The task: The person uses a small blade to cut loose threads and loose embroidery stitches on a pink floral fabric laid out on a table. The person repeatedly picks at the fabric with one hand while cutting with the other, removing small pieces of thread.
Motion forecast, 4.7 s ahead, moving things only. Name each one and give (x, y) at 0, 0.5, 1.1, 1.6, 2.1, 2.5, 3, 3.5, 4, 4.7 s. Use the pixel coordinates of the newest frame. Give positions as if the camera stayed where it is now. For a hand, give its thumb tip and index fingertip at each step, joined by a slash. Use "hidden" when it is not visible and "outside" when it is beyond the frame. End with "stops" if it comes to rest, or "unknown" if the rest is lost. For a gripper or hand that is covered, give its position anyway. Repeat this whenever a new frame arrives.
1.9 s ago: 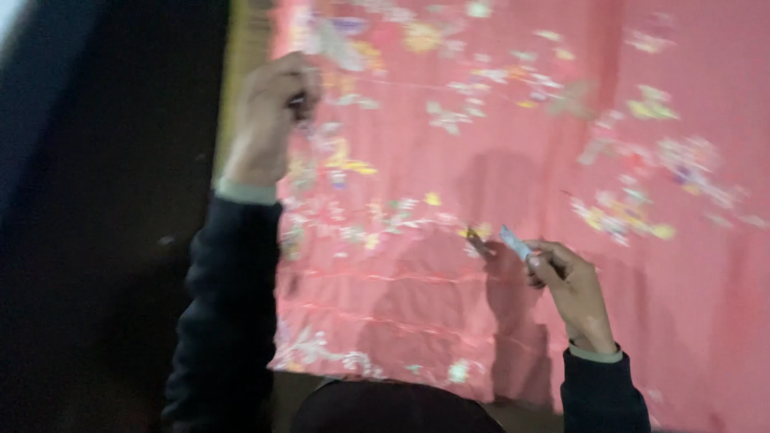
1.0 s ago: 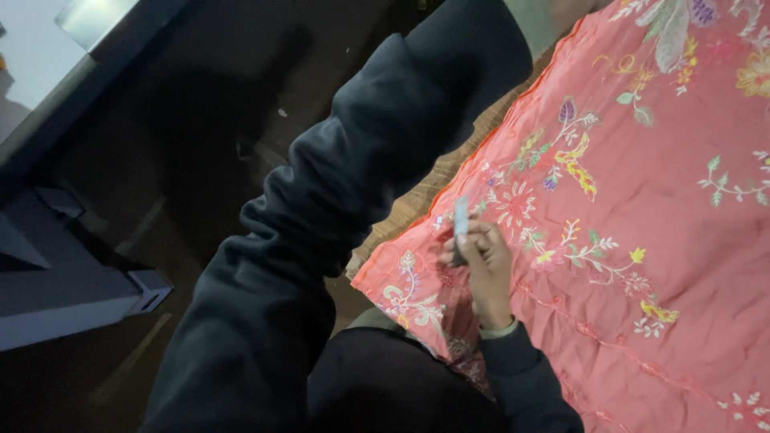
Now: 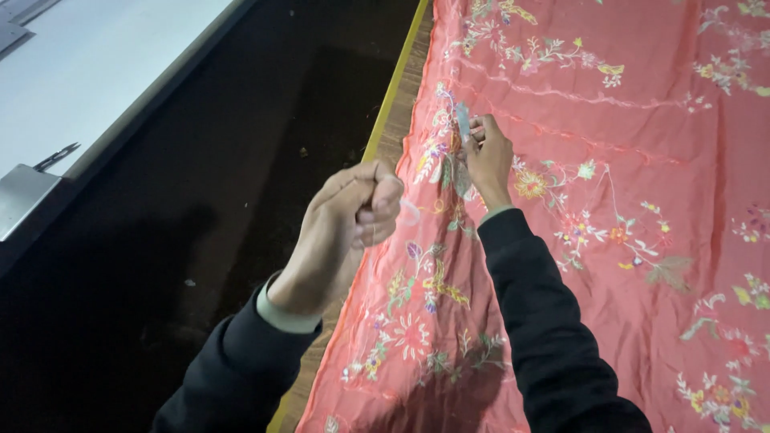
small metal blade: (463, 123) (457, 136) (569, 290) (616, 328) (567, 323) (465, 320) (411, 291) (401, 295) (380, 341) (625, 339)
bunch of loose white threads: (407, 214) (416, 201) (267, 208) (136, 227) (273, 374) (273, 374) (273, 374) (273, 374) (273, 374) hidden
left hand: (385, 198)/(382, 206) (380, 212)/(359, 227) (230, 171)/(239, 177) (73, 243)/(42, 201) (339, 292)/(336, 286) (400, 297)/(393, 294) (400, 302)/(397, 299) (375, 308)/(379, 307) (359, 314)/(363, 312) (375, 307)/(374, 305)
right hand: (470, 139)/(473, 128) (465, 146)/(459, 141) (567, 307)/(576, 300) (615, 347)/(622, 340) (568, 346)/(573, 333) (467, 341)/(472, 325) (419, 303)/(415, 292) (412, 310)/(407, 295) (389, 347)/(384, 336) (632, 357)/(625, 351)

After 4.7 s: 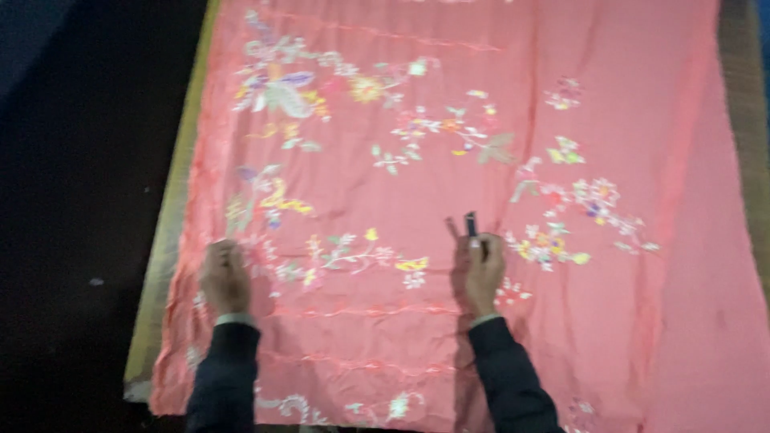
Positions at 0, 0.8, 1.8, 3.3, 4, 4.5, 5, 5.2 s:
small metal blade: (472, 229) (506, 194) (645, 230) (590, 251) (588, 103) (588, 106) (581, 107) (570, 106)
left hand: (232, 246)/(234, 246) (232, 195)/(237, 197) (587, 238)/(586, 234) (630, 188)/(619, 197) (558, 125)/(551, 130) (547, 127)/(540, 127) (566, 117)/(566, 121) (580, 123)/(580, 124)
right hand: (476, 242)/(475, 240) (512, 207)/(507, 209) (652, 240)/(649, 241) (593, 250)/(585, 244) (593, 115)/(593, 114) (593, 120)/(592, 118) (588, 119)/(587, 118) (579, 117)/(578, 114)

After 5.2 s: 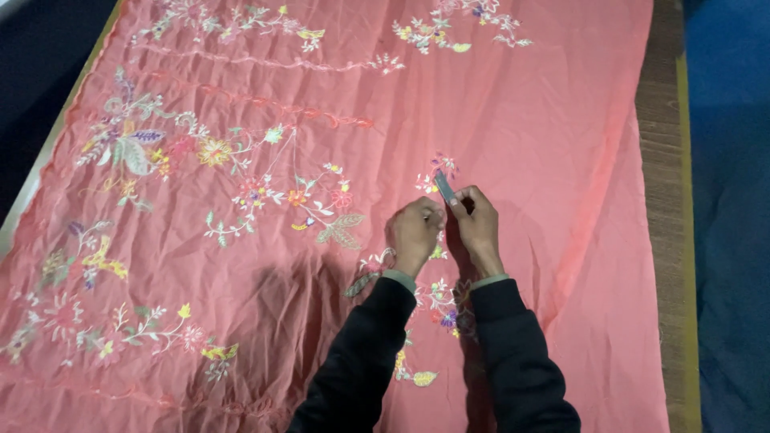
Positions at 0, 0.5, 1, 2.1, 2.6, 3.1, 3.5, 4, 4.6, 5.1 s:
small metal blade: (445, 189) (440, 223) (435, 262) (345, 144) (340, 149) (339, 152) (344, 155) (344, 155) (287, 125) (310, 140)
left hand: (439, 212)/(441, 213) (439, 231)/(443, 229) (282, 180)/(287, 171) (295, 151)/(305, 153) (304, 152)/(296, 152) (306, 149)/(313, 151) (293, 143)/(298, 147) (299, 143)/(301, 146) (278, 150)/(285, 150) (249, 162)/(261, 162)
right hand: (454, 201)/(454, 198) (440, 245)/(442, 239) (440, 278)/(440, 282) (348, 160)/(345, 159) (343, 163)/(342, 162) (343, 165)/(344, 165) (349, 168)/(349, 168) (350, 168)/(349, 167) (297, 129)/(298, 126) (320, 157)/(321, 149)

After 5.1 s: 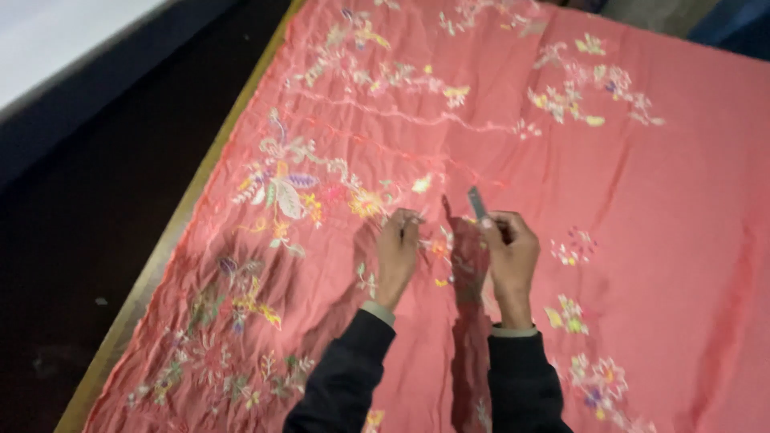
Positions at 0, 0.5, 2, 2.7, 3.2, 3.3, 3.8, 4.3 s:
small metal blade: (478, 206) (490, 228) (469, 227) (459, 235) (495, 246) (493, 249) (503, 257) (461, 246)
left hand: (412, 221)/(421, 220) (435, 242)/(436, 238) (454, 238)/(463, 238) (431, 228)/(437, 223) (434, 261)/(436, 254) (439, 263)/(438, 257) (454, 259)/(452, 256) (459, 259)/(460, 258)
right hand: (488, 223)/(488, 216) (495, 246)/(491, 245) (480, 238)/(479, 236) (468, 248)/(464, 244) (500, 260)/(498, 257) (498, 264)/(495, 261) (507, 271)/(502, 271) (470, 255)/(470, 254)

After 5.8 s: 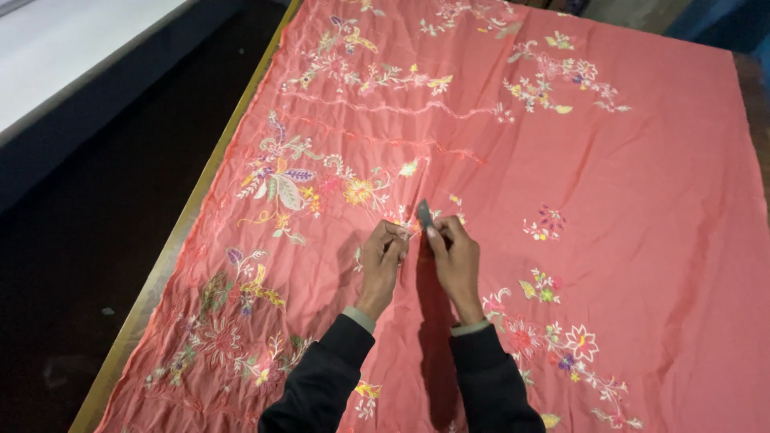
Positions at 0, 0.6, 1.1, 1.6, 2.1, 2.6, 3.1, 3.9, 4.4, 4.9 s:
small metal blade: (425, 218) (429, 223) (398, 205) (390, 224) (417, 227) (398, 212) (349, 189) (420, 198) (380, 172) (394, 170)
left hand: (402, 238)/(406, 237) (374, 240)/(382, 233) (385, 247)/(377, 220) (386, 242)/(387, 241) (339, 244)/(339, 231) (309, 213)/(320, 218) (309, 209)/(323, 215) (378, 194)/(379, 193) stops
right hand: (429, 229)/(432, 230) (432, 233)/(432, 236) (407, 212)/(406, 207) (403, 229)/(399, 226) (426, 241)/(423, 235) (404, 229)/(404, 223) (354, 200)/(356, 193) (416, 212)/(421, 210) (393, 177)/(388, 172) (403, 184)/(402, 180)

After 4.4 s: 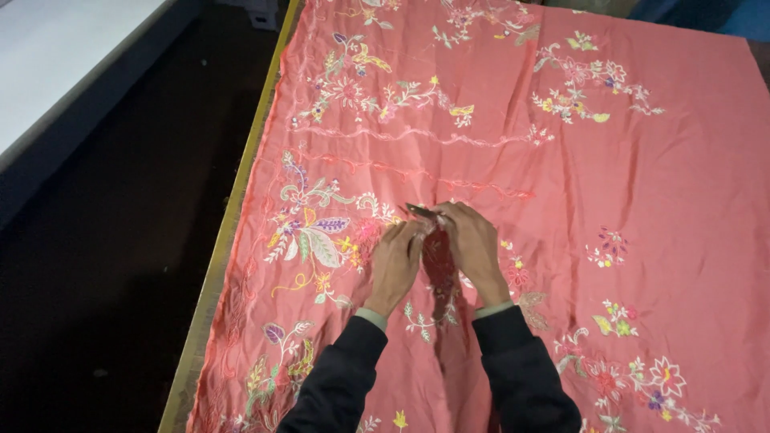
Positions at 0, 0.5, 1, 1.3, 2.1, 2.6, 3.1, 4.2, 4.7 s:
small metal blade: (422, 213) (438, 208) (390, 232) (385, 241) (462, 239) (467, 243) (428, 265) (393, 245) (418, 248)
left hand: (421, 237)/(427, 233) (419, 239)/(430, 237) (379, 243)/(382, 239) (368, 253)/(370, 249) (416, 261)/(422, 255) (412, 282)/(415, 274) (412, 267)/(419, 250) (373, 258)/(370, 254) (350, 215)/(353, 205)
right hand: (439, 217)/(431, 211) (450, 223)/(448, 218) (403, 247)/(398, 235) (400, 251)/(397, 243) (471, 256)/(471, 249) (467, 260)/(468, 253) (438, 274)/(433, 264) (403, 260)/(403, 254) (424, 265)/(424, 258)

